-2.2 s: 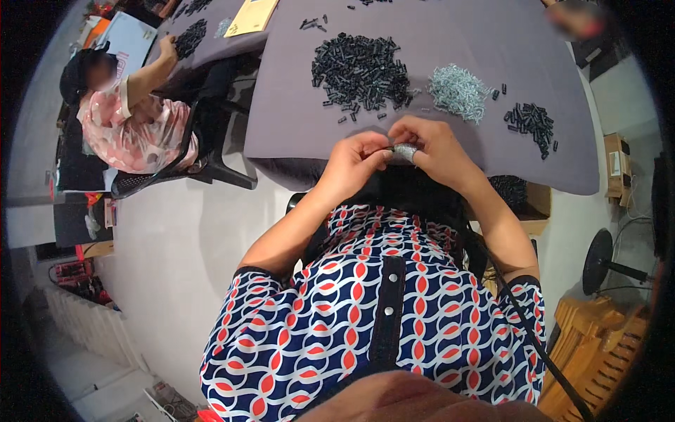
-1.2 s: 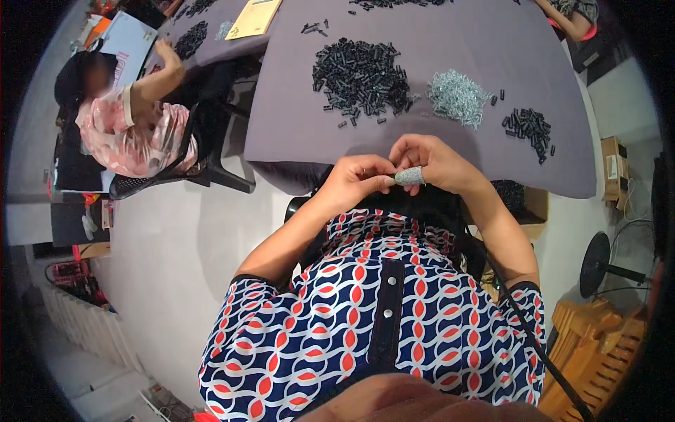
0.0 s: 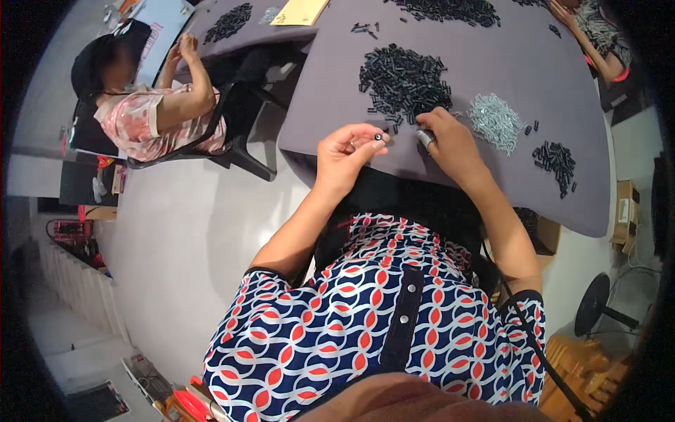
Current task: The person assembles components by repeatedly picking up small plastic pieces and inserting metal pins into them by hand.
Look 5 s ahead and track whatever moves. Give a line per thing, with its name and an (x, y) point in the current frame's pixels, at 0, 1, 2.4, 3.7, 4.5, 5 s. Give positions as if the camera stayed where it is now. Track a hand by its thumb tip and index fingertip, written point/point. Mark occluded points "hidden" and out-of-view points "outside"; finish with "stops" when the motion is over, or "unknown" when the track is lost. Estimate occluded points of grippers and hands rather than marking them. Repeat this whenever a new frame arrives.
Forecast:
small black plastic piece: (378, 137) (380, 139) (389, 152) (393, 147) hidden hidden
left hand: (376, 143)/(378, 132) (378, 144)/(380, 137) (387, 158)/(391, 152) (387, 149)/(393, 149) (409, 192)/(408, 192) (468, 394)/(485, 408)
right hand: (431, 138)/(422, 120) (416, 135)/(415, 127) (398, 155)/(398, 145) (403, 162)/(402, 136) (408, 197)/(418, 189) (526, 153)/(535, 132)

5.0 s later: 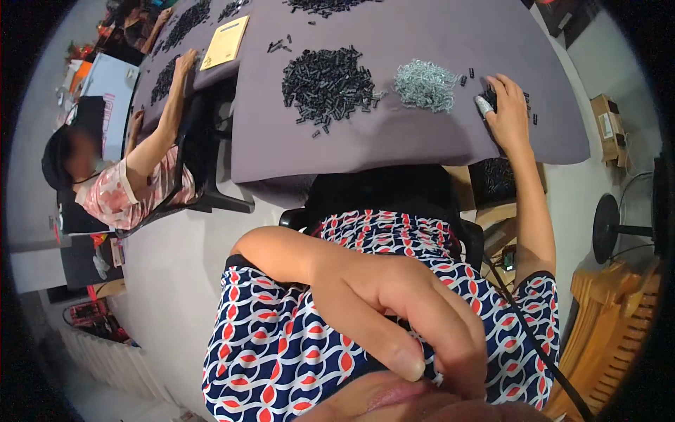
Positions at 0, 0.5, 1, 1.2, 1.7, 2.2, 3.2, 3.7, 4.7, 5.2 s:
small black plastic piece: hidden hidden hidden hidden hidden hidden (295, 111) (287, 110) (342, 155) (360, 149)
left hand: (407, 378)/(459, 397) (421, 350)/(461, 380) (426, 352)/(462, 383) (433, 364)/(460, 387) (398, 282)/(427, 278) (317, 121)/(310, 118) (293, 118)/(297, 112) (284, 113)/(288, 109) (335, 157)/(341, 153) (353, 151)/(361, 149)
right hand: (492, 103)/(491, 78) (481, 87)/(479, 74) (484, 73)/(483, 63) (489, 73)/(486, 64) (439, 111)/(428, 97) (424, 117)/(412, 101) (419, 112)/(410, 96) (419, 110)/(409, 94) (397, 115)/(394, 108) (406, 128)/(404, 118)

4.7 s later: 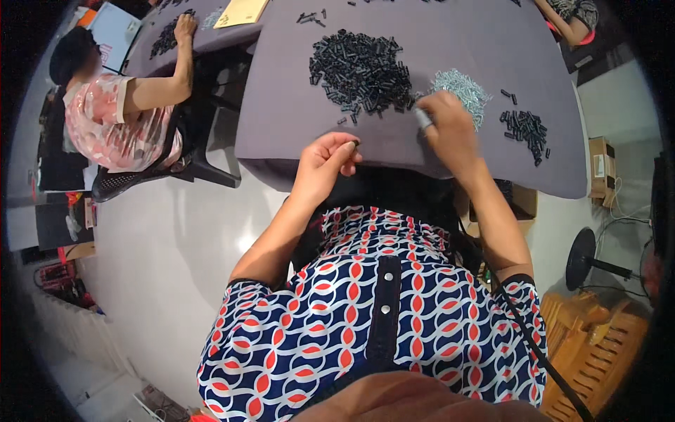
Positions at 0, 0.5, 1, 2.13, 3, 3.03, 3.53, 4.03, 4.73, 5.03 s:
small black plastic piece: (355, 142) (376, 141) (383, 147) (373, 135) (379, 147) (379, 147) (378, 156) (324, 140) (353, 137) (345, 132)
left hand: (348, 143)/(355, 141) (368, 142)/(377, 142) (375, 147)/(383, 146) (365, 133)/(374, 130) (372, 144)/(377, 141) (371, 145)/(376, 141) (369, 155)/(376, 149) (306, 119)/(344, 125) (345, 134)/(362, 129) (339, 136)/(347, 134)
right hand: (423, 117)/(423, 108) (429, 132)/(431, 120) (401, 149)/(403, 138) (397, 150)/(397, 133) (392, 157)/(394, 145) (393, 155)/(394, 143) (389, 154)/(384, 148) (356, 125)/(342, 113) (365, 140)/(358, 127) (391, 115)/(379, 100)

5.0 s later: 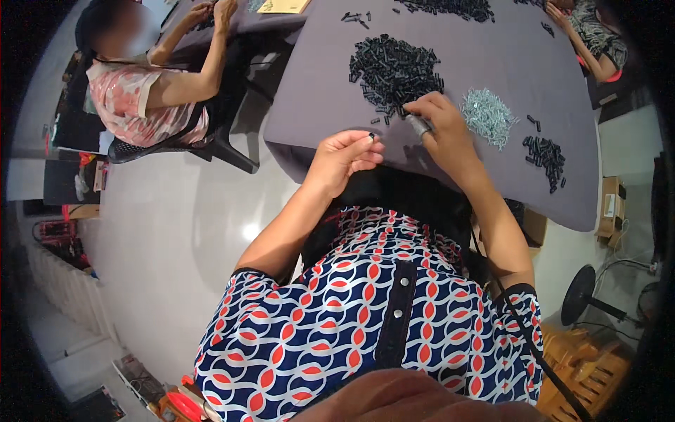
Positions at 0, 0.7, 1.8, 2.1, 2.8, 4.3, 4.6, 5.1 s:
small black plastic piece: (371, 135) (361, 127) (379, 134) (383, 132) (387, 137) hidden hidden hidden
left hand: (366, 138)/(372, 137) (357, 132)/(360, 127) (379, 139)/(384, 140) (377, 136)/(381, 136) (381, 139)/(386, 139) (375, 113)/(372, 104) stops
right hand: (418, 126)/(408, 110) (379, 130)/(372, 118) (398, 139)/(380, 123) (407, 132)/(396, 111) (409, 146)/(395, 128) (498, 142)/(508, 122) (516, 147)/(529, 123) (450, 118)/(446, 111)

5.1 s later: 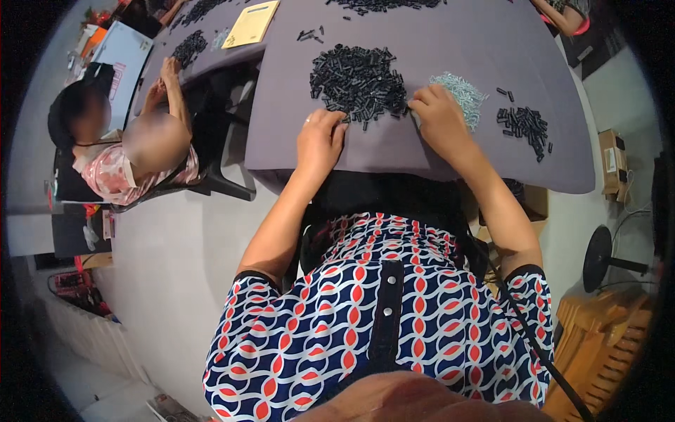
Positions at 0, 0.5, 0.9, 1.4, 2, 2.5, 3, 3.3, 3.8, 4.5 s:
left hand: (343, 125)/(341, 116) (342, 126)/(340, 118) (344, 123)/(342, 117) (328, 110)/(324, 104) (313, 89)/(308, 79) (334, 113)/(331, 101) (355, 120)/(343, 99) (319, 81)/(306, 74) (339, 93)/(331, 89) (343, 130)/(334, 104)
right hand: (422, 113)/(416, 106) (431, 133)/(420, 121) (432, 136)/(426, 123) (433, 138)/(426, 124) (436, 137)/(427, 123) (434, 137)/(425, 123) stops

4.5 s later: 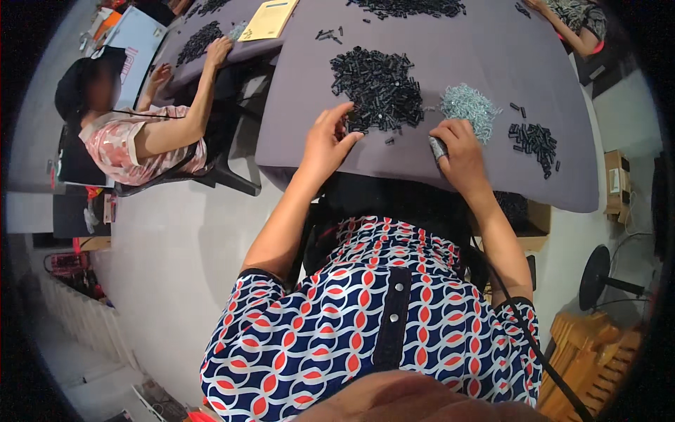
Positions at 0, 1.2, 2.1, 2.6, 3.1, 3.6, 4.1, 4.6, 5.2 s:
small black plastic piece: hidden hidden (359, 151) (377, 158) (394, 169) (389, 179) (370, 170) (372, 163) (387, 175)
left hand: (358, 134)/(352, 107) (371, 120)/(369, 114) (356, 154)/(361, 147) (372, 161)/(376, 157) (387, 171)/(393, 167) (383, 177)/(389, 175) (361, 171)/(370, 170) (365, 165)/(372, 164) (380, 173)/(386, 173)
right hand: (445, 150)/(438, 134) (446, 152)/(442, 138) (400, 150)/(392, 141) (455, 139)/(448, 126) (412, 171)/(412, 161) (405, 179)/(401, 172) (396, 160)/(396, 149) (394, 160)/(391, 153) (404, 177)/(396, 171)

